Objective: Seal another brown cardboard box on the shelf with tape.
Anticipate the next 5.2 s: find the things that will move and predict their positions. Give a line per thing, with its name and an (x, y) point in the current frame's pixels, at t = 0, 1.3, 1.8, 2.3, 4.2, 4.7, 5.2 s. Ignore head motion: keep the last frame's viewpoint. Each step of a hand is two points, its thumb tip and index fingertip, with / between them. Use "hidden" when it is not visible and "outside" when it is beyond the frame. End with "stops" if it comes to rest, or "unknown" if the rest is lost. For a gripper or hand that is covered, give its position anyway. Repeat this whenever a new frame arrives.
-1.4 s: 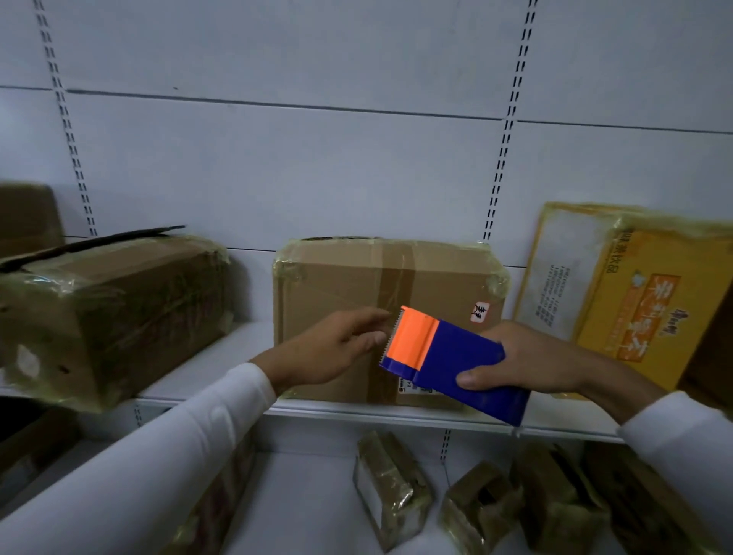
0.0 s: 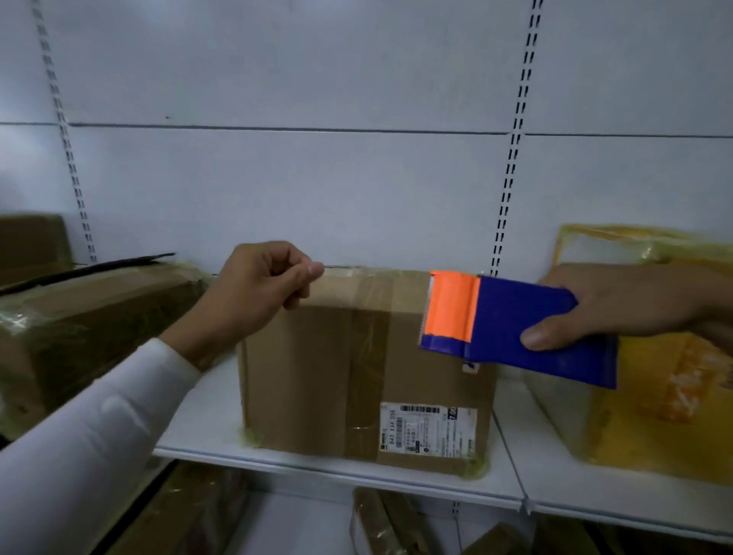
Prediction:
blue and orange tape dispenser: (518, 327) (393, 251) (392, 256) (391, 257) hidden (426, 254) (491, 284)
left hand: (321, 262)/(313, 281) (257, 254)/(245, 271) (258, 269)/(245, 283) (265, 277)/(242, 272) unknown
right hand: (520, 337)/(537, 347) (383, 249)/(401, 268) (377, 256)/(396, 273) (376, 259)/(395, 274) unknown

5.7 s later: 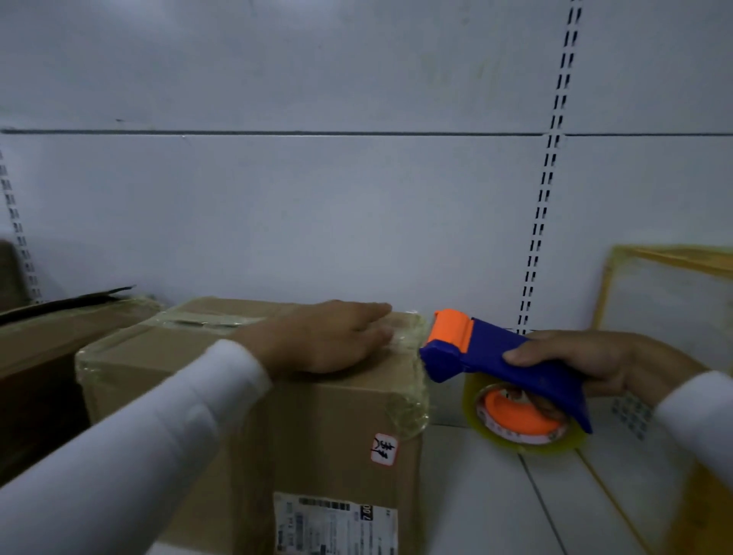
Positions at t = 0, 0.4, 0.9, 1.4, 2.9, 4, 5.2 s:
blue and orange tape dispenser: (506, 368) (521, 372) (511, 392) (524, 394) outside hidden outside
brown cardboard box with shipping labels: (258, 433) (258, 433) (258, 433) (258, 433) outside outside outside
left hand: (395, 326)/(393, 306) (411, 339)/(407, 338) (411, 340)/(413, 323) (416, 336)/(417, 333) outside/(371, 449) outside/(391, 481) outside
right hand: (526, 380)/(504, 389) (516, 373)/(517, 403) (488, 395)/(504, 405) (493, 390)/(541, 404) outside unknown

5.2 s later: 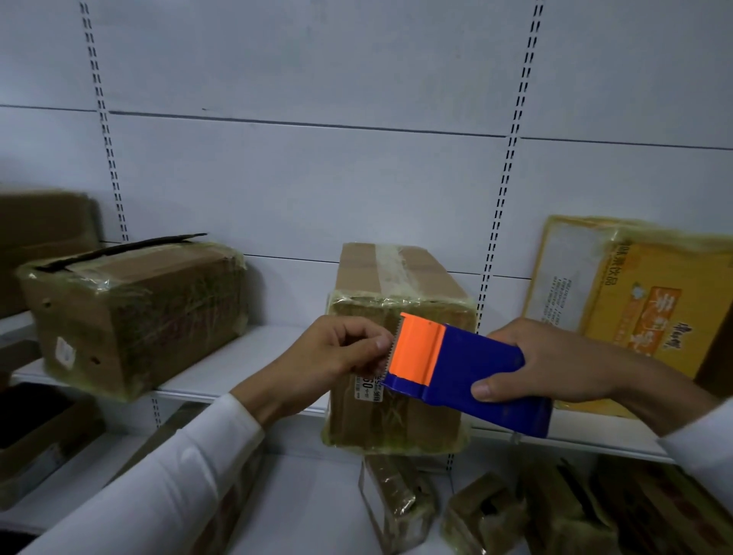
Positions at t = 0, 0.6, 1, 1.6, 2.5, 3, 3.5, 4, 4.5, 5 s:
blue and orange tape dispenser: (467, 372) (493, 345) (543, 299) (515, 308) (509, 313) (543, 326) (587, 331) (543, 356) (548, 328) (540, 348)
brown cardboard box with shipping labels: (399, 347) (399, 347) (399, 347) (399, 347) (399, 347) (399, 347) (399, 347) (399, 347) (359, 347) (376, 338)
left hand: (386, 338)/(395, 351) (335, 279)/(338, 301) (317, 277)/(326, 291) (314, 306)/(313, 309) (410, 317)/(408, 290) (441, 318)/(402, 292) (464, 306)/(449, 299) (461, 315)/(444, 302) (398, 316)/(384, 310) (341, 297)/(351, 285)
right hand: (474, 387)/(470, 377) (499, 356)/(505, 361) (546, 309)/(549, 315) (509, 318)/(520, 326) (514, 319)/(519, 328) (541, 329)/(554, 340) (575, 338)/(588, 344) (519, 361)/(556, 356) (537, 327)/(554, 339) (530, 349)/(547, 362)

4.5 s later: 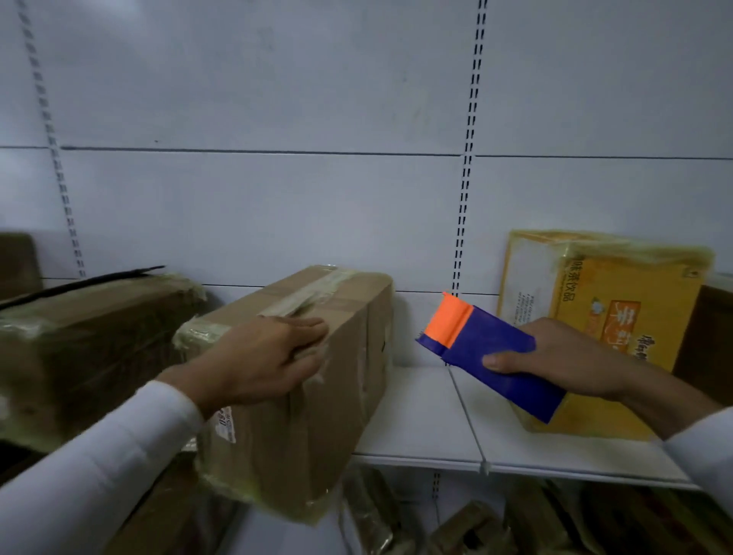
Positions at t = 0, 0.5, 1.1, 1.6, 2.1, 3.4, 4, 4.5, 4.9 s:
blue and orange tape dispenser: (493, 355) (483, 377) (536, 387) (521, 372) (486, 391) (456, 418) (489, 342) (470, 337) (477, 334)
brown cardboard box with shipping labels: (293, 387) (317, 374) (316, 362) (347, 373) (344, 378) (373, 378) stops
left hand: (331, 352)/(325, 343) (275, 334)/(293, 317) (378, 314)/(370, 301) (330, 339)/(342, 304) (381, 360)/(379, 322) (365, 376)/(384, 381) (290, 319)/(299, 326) (313, 327)/(317, 330) (369, 353)/(371, 317)
right hand: (480, 355)/(500, 366) (471, 380)/(493, 392) (520, 387)/(534, 395) (508, 374)/(526, 384) (490, 420)/(490, 406) (471, 459)/(462, 428) (488, 370)/(504, 359) (460, 352)/(472, 348) (464, 347)/(477, 346)

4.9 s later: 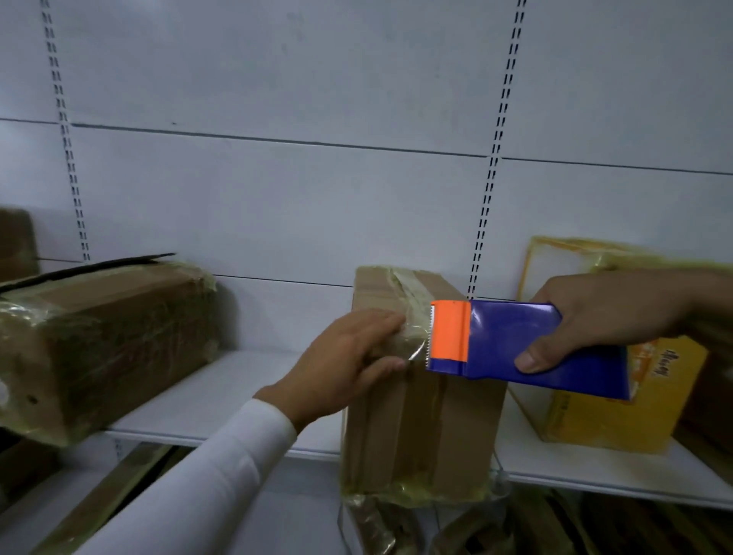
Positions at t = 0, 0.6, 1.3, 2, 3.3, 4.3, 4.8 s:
blue and orange tape dispenser: (527, 344) (528, 351) (540, 361) (570, 383) (528, 379) (255, 330) (177, 329)
worn brown cardboard box with red and green print: (103, 346) (103, 346) (103, 346) (103, 346) (103, 346) (103, 346) (36, 343)
left hand: (403, 357)/(402, 320) (394, 342)/(400, 327) (405, 335)/(376, 315) (462, 350)/(441, 340) (416, 377)/(397, 324) (161, 393)/(177, 330) (55, 357)/(70, 309)
right hand: (516, 358)/(524, 356) (523, 367)/(525, 367) (552, 385)/(543, 379) (560, 396)/(571, 397) (517, 389)/(531, 392) (222, 347)/(287, 353) (154, 336)/(191, 344)

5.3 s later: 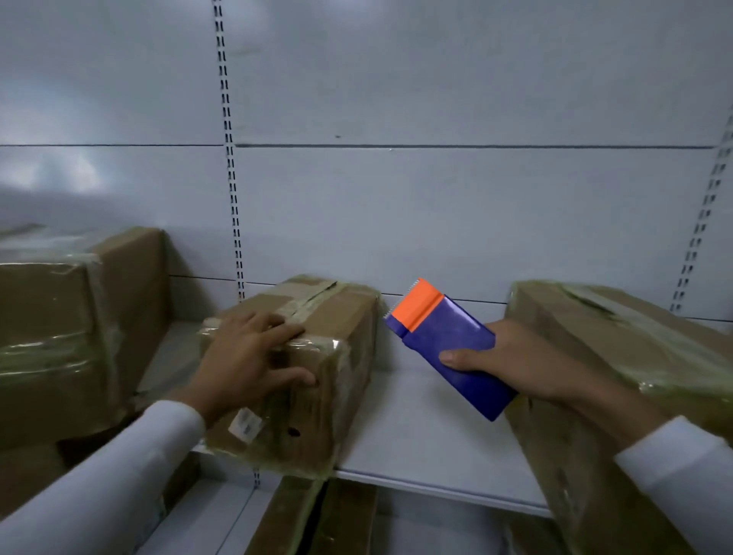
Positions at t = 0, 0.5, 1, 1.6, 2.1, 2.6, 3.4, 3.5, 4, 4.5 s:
blue and orange tape dispenser: (452, 348) (461, 373) (485, 394) (459, 420) (421, 416) (399, 408) (448, 271) (440, 267) (411, 278) (405, 281)
worn brown cardboard box with red and green print: (293, 372) (355, 397) (380, 392) (362, 380) (369, 370) stops
left hand: (315, 374)/(303, 331) (295, 347)/(312, 346) (332, 383)/(361, 334) (295, 355)/(321, 312) (352, 362)/(374, 339) (343, 362)/(354, 366) (272, 266)/(275, 274) (268, 269)/(270, 276) (266, 285)/(267, 291) (274, 307)/(271, 316)
right hand: (439, 358)/(456, 364) (440, 378)/(468, 390) (475, 413)/(496, 415) (452, 436)/(476, 442) (421, 444)/(438, 437) (398, 433)/(411, 421) (448, 285)/(460, 289) (441, 278)/(451, 285) (409, 288)/(422, 295) (397, 290)/(412, 299)

